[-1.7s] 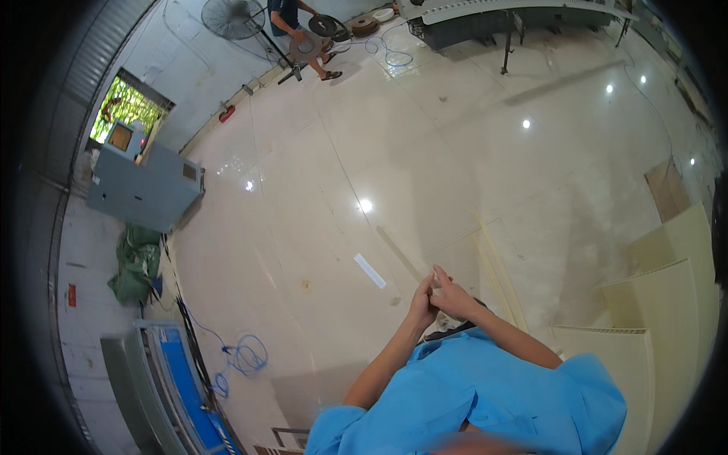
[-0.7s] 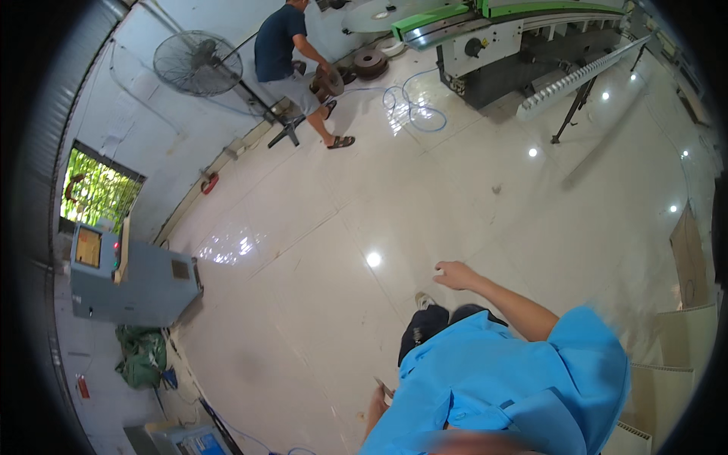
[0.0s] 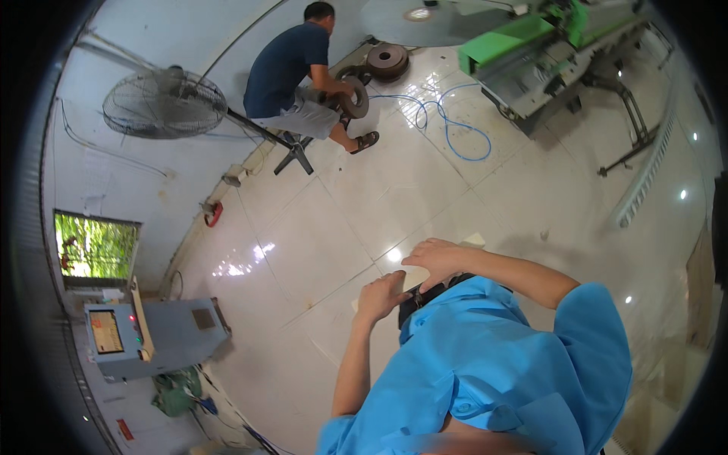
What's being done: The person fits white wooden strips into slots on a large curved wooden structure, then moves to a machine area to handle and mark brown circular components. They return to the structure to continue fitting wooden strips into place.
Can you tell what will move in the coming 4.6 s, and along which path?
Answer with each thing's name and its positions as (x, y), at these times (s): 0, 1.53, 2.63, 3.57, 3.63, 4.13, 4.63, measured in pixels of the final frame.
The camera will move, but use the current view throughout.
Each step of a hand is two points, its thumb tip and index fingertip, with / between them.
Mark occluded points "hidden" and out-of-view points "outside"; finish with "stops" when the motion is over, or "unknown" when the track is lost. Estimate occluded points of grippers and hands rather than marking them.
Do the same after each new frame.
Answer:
white wooden strip: (415, 275) (296, 97) (305, 123) (306, 117) (306, 116) (299, 117) (285, 138)
left hand: (413, 292)/(403, 272) (316, 100)/(321, 109) (315, 124)/(318, 144) (310, 127)/(316, 144) (311, 127)/(317, 143) (306, 125)/(309, 144) (296, 145)/(292, 161)
right hand: (422, 287)/(407, 261) (332, 65)/(335, 67) (348, 80)/(351, 82) (347, 86)/(350, 91) (346, 85)/(349, 89) (362, 91)/(363, 95) (343, 118)/(345, 123)

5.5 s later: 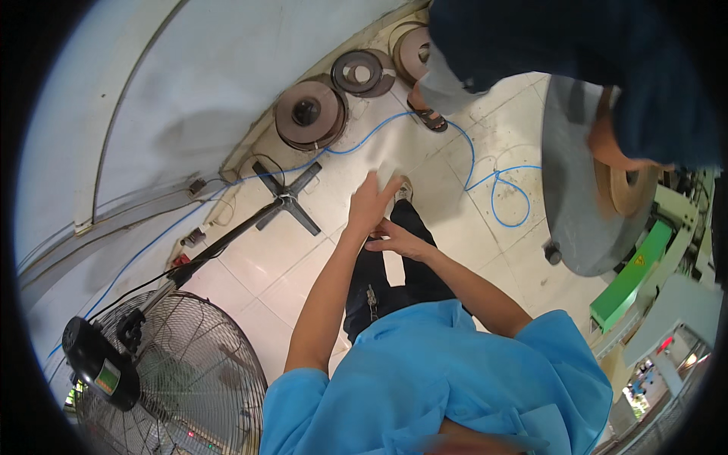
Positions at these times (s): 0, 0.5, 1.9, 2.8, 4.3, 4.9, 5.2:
white wooden strip: (389, 227) (388, 149) (388, 151) (394, 151) stops
left hand: (396, 178)/(378, 184) (345, 164)/(341, 163) (324, 136)/(312, 119) (319, 140)/(312, 118) (298, 144)/(297, 119) (326, 123)/(313, 106) (333, 112)/(312, 106)
right hand: (368, 241)/(367, 222) (399, 176)/(412, 169) (395, 158)/(406, 155) (365, 158)/(369, 155) (368, 168)/(370, 167) (363, 145)/(365, 142) (380, 103)/(389, 94)

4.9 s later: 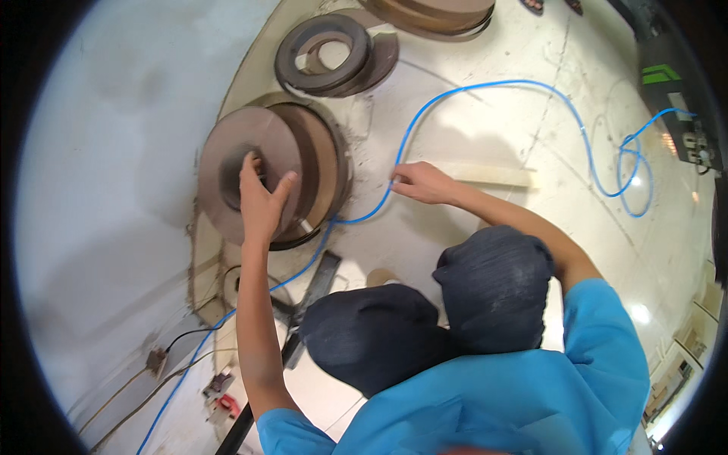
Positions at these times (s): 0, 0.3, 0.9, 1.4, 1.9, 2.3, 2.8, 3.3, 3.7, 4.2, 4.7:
brown wood-grain edge banding roll: (438, 7) (438, 7) outside (465, 1) (505, 91) (497, 125) (455, 127) (395, 237) (398, 322) hidden hidden
left hand: (293, 178)/(252, 156) (298, 148)/(256, 156) (300, 152)/(259, 158) (301, 148)/(258, 155) (296, 143)/(256, 150) (294, 146)/(253, 147) (416, 72)/(458, 100) (337, 334)/(382, 253) (365, 444)/(399, 341) unknown
right hand: (394, 187)/(395, 178) (387, 87)/(395, 63) (411, 11)/outside (454, 32)/(467, 11) (536, 73)/(506, 71) (518, 133)/(499, 118) (470, 171)/(466, 135) (482, 312)/(468, 260) (524, 294)/(520, 295) unknown

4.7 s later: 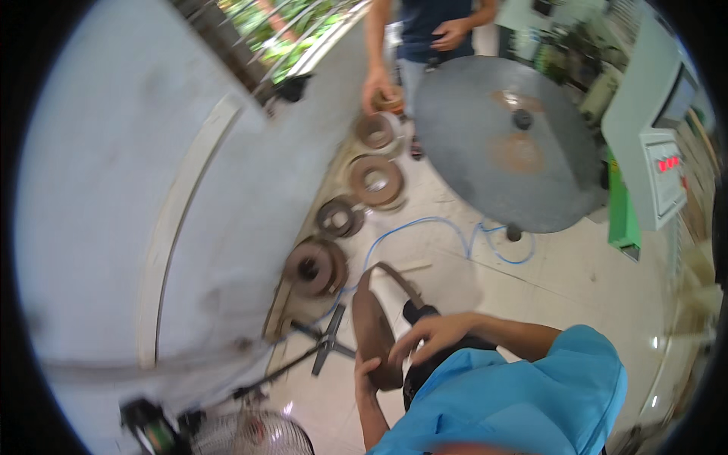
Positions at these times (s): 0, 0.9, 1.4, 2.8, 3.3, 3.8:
brown wood-grain edge banding roll: (375, 336) outside outside outside outside outside
left hand: (380, 361)/(376, 338) outside outside outside outside outside
right hand: (412, 364)/(397, 364) (432, 432)/(428, 425) outside unknown

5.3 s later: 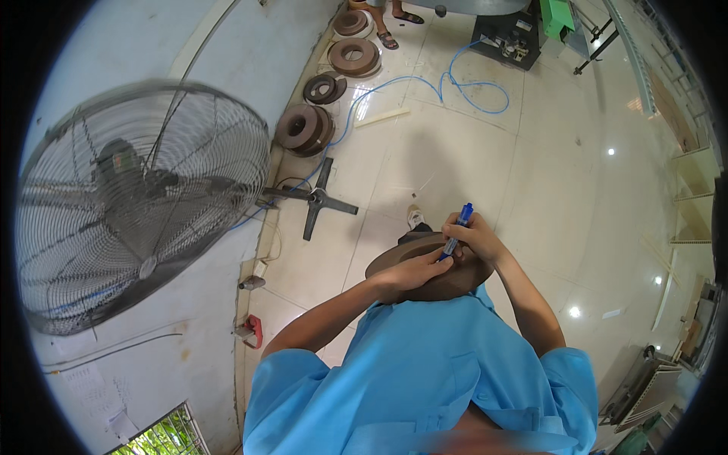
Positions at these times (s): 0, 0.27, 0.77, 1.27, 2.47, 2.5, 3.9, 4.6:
brown wood-grain edge banding roll: (430, 270) (422, 221) (425, 146) (445, 123) outside outside outside outside
blue marker pen: (457, 230) (456, 161) outside outside outside outside outside outside
blue marker cap: (444, 257) (441, 187) (433, 96) (445, 62) outside outside outside outside
left hand: (451, 263)/(452, 255) (449, 191)/(449, 196) (442, 93)/(442, 106) (449, 51)/(455, 61) outside outside outside outside
right hand: (444, 228)/(447, 237) (442, 152)/(451, 169) outside/(413, 2) outside outside outside outside outside

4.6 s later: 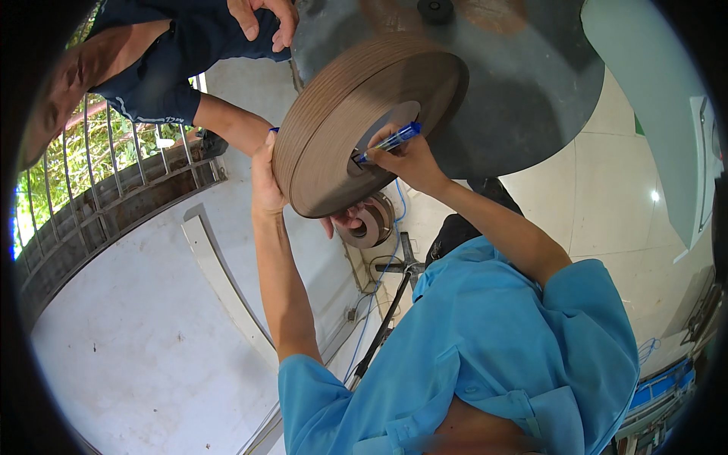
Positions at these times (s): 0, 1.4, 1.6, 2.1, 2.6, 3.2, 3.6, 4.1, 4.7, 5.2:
brown wood-grain edge banding roll: (371, 125) (371, 114) (371, 91) (438, 12) (438, 12) (438, 12) (438, 12) (438, 12) hidden hidden
blue marker pen: (389, 142) (402, 113) (425, 43) (412, 95) (418, 238) (482, 294) (504, 350) (498, 402) (470, 438) outside
blue marker cap: (274, 130) (268, 101) (231, 85) (277, 76) (374, 230) (488, 309) (506, 364) (510, 404) (478, 438) outside
left hand: (261, 139)/(294, 128) (266, 98)/(305, 82) (233, 83)/(273, 65) (280, 71)/(294, 57) (390, 243)/(380, 224) (496, 316)/(498, 312) (512, 357)/(517, 347) (513, 401)/(514, 396) (498, 429)/(499, 423) (521, 409)/(525, 403)
right hand: (371, 150)/(376, 146) (356, 128)/(342, 84) (383, 49)/(366, 8) (378, 99)/(372, 71) (390, 244)/(393, 233) (481, 314)/(482, 306) (506, 372)/(506, 367) (502, 410)/(505, 405) (472, 440)/(472, 437) outside

